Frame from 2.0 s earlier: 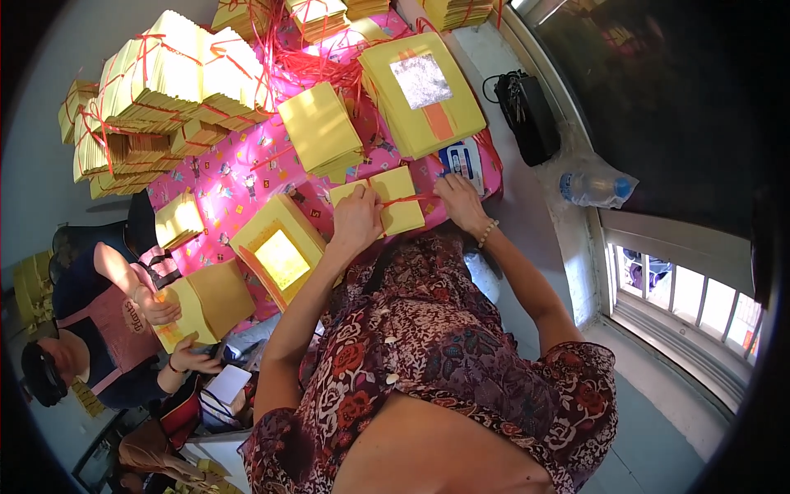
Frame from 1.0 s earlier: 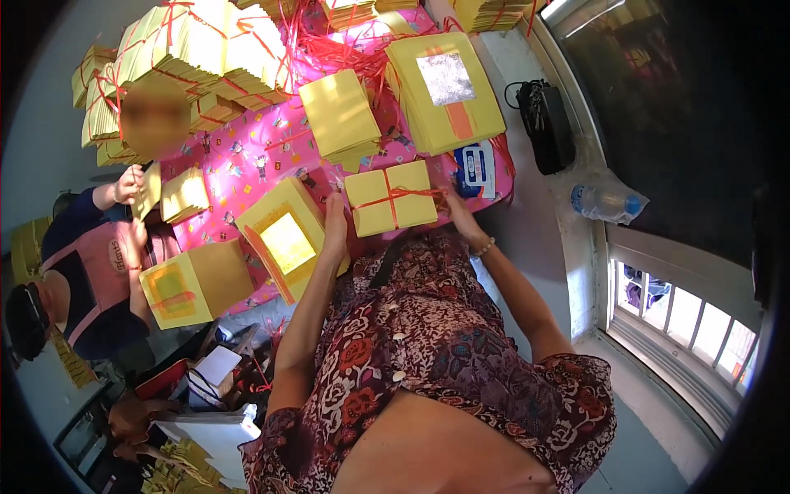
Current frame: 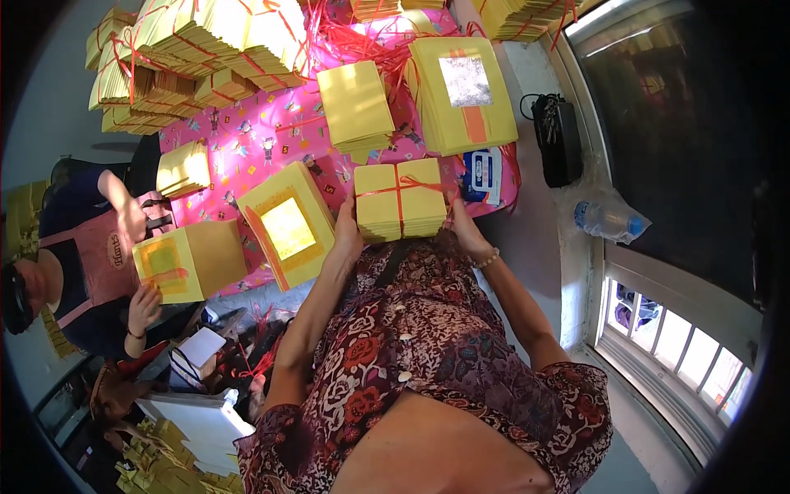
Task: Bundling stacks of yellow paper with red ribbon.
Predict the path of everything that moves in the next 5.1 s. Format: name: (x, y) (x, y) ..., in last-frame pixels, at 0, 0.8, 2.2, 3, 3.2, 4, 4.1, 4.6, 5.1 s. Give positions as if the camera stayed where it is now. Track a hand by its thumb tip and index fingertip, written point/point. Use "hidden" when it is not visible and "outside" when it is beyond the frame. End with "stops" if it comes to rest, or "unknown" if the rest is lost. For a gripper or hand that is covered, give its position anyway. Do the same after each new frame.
left hand: (349, 194)/(362, 185) (360, 181)/(349, 179) (372, 187)/(358, 181) (388, 204)/(364, 184) (386, 205)/(362, 186) (381, 204)/(364, 194) (375, 202)/(365, 194) (333, 182)/(362, 179) (331, 185)/(359, 185)
right hand: (453, 193)/(433, 189) (434, 187)/(452, 167) (414, 181)/(419, 176) (421, 174)/(416, 173) (424, 175)/(416, 176) (414, 192)/(412, 179) (416, 190)/(412, 179) (439, 178)/(431, 173) (425, 204)/(429, 181)

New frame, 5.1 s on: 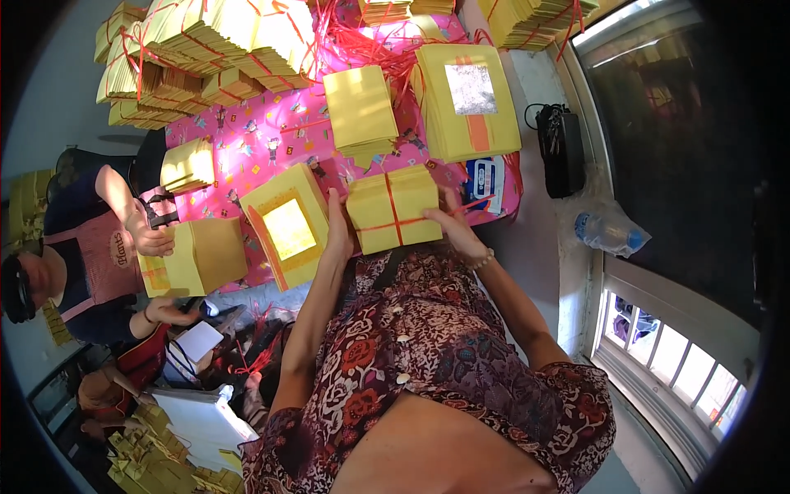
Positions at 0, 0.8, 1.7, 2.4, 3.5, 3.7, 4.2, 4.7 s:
left hand: (334, 187)/(362, 188) (357, 194)/(349, 183) (376, 199)/(365, 189) (368, 184)/(350, 179) (378, 208)/(365, 192) (382, 207)/(366, 191) (381, 199)/(365, 184) (373, 191)/(367, 182)
right hand: (426, 209)/(431, 187) (428, 193)/(426, 181) (424, 196)/(422, 188) (428, 183)/(420, 180) (419, 209)/(415, 201) (419, 210)/(417, 201) (410, 207)/(413, 191) (413, 199)/(413, 189)

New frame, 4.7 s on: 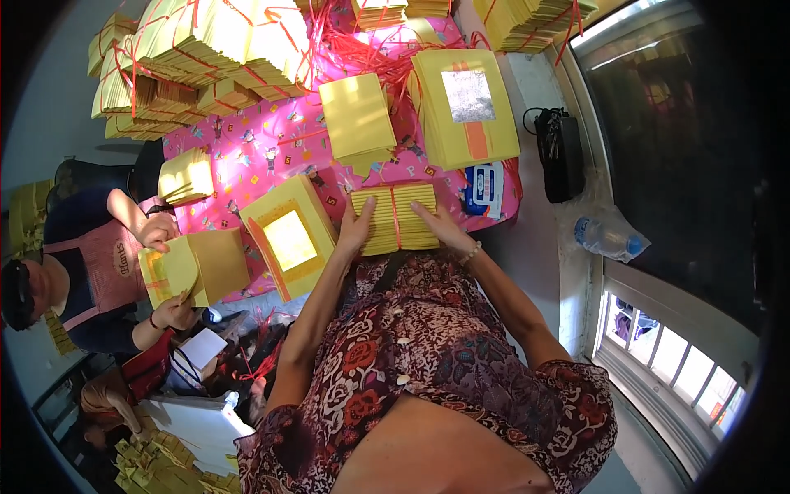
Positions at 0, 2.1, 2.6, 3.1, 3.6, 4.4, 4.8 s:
ribbon-tied yellow paper bundle: (395, 217) (260, 127) (270, 129) (265, 120) stops
thin folded yellow paper: (358, 115) (358, 115) (358, 115) (358, 115) (358, 114) (375, 79) (395, 195)
left hand: (372, 199)/(366, 190) (228, 142)/(238, 135) (235, 144)/(249, 141) (274, 147)/(262, 144) (326, 124)/(338, 128) (342, 128)/(337, 120) (359, 147)/(362, 153)
right hand: (412, 206)/(411, 196) (407, 203)/(401, 199) (408, 214)/(404, 210) (395, 170)/(400, 148) (374, 155)/(379, 128) (401, 116)/(399, 105) (432, 220)/(426, 196)

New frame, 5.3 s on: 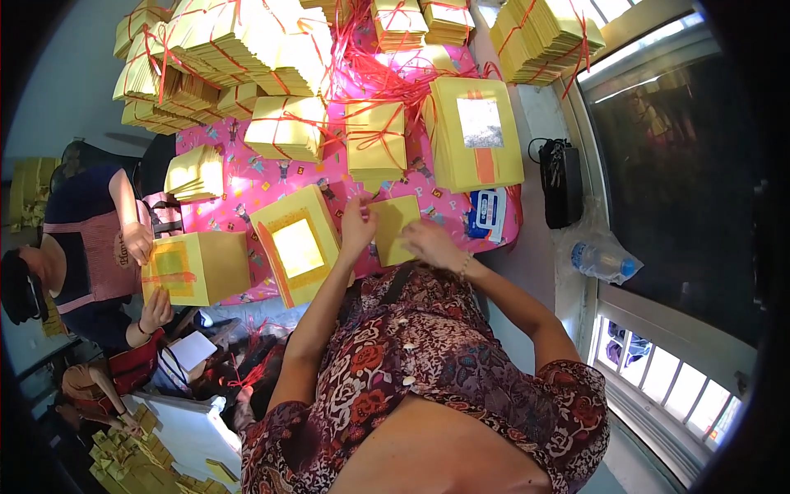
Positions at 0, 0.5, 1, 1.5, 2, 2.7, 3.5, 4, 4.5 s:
loose red ribbon: (378, 133) (381, 133) (399, 137) (422, 129) (391, 98) (370, 114) (498, 41) (555, 81) (601, 124)
left hand: (374, 209)/(369, 195) (376, 150)/(371, 128) (379, 153)/(371, 130) (378, 154)/(374, 130) (326, 132)/(320, 132) (339, 123)/(322, 116) (388, 165)/(382, 148) (387, 163)/(381, 146) (392, 160)/(388, 142)
right hand: (408, 248)/(403, 241) (385, 148)/(396, 147) (421, 143)/(419, 152) (461, 103)/(460, 113) (482, 45)/(479, 41) (393, 130)/(400, 122) outside unknown

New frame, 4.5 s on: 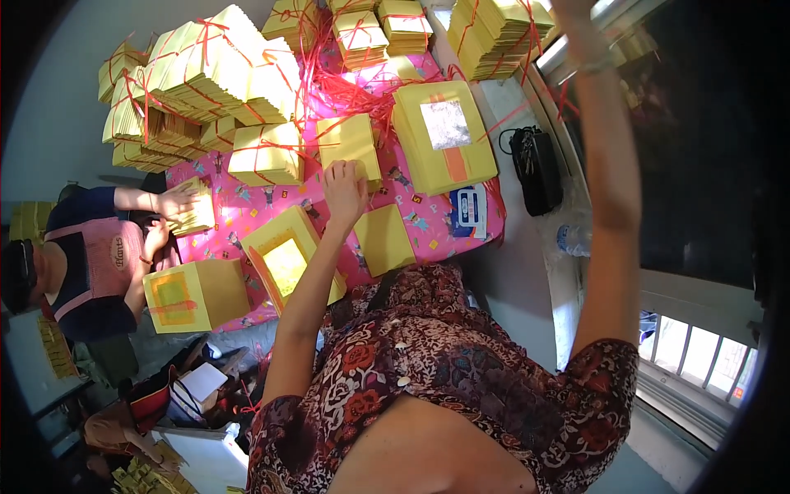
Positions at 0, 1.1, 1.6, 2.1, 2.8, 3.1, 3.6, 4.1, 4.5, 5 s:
loose red ribbon: (543, 95) (490, 126) stops
stack of folded yellow paper: (347, 147) (347, 147) (341, 157) (345, 153) (343, 152) (340, 148) (374, 216) (381, 240) stops
left hand: (362, 179)/(355, 163) (333, 216)/(323, 201) (335, 204)/(332, 188) (329, 192)/(334, 181) (341, 166)/(338, 168) (335, 167)/(336, 167) (370, 244)/(364, 237) (383, 265)/(381, 257) (387, 268)/(388, 261) (385, 252)/(378, 255)

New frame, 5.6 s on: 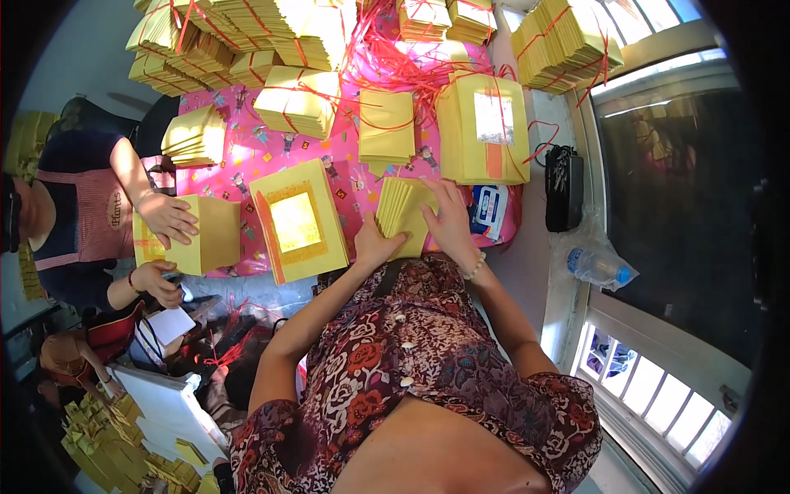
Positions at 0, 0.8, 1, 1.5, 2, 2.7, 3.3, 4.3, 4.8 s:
stack of folded yellow paper: (386, 123) (386, 123) (386, 123) (386, 123) (386, 123) (386, 123) (387, 120) (398, 171) (410, 187)
left hand: (407, 234)/(379, 219) (406, 235)/(380, 217) (405, 236)/(381, 217) (408, 236)/(382, 216) (402, 227)/(390, 217) (383, 196)/(362, 177) (361, 138)/(359, 138) (385, 202)/(376, 181) (399, 214)/(391, 181)
right hand: (427, 207)/(430, 181) (416, 206)/(416, 183) (418, 206)/(417, 183) (414, 207)/(416, 179) (403, 173)/(408, 159) (377, 161)/(376, 144) (378, 161)/(377, 147) (424, 202)/(438, 177) (427, 211)/(434, 196)

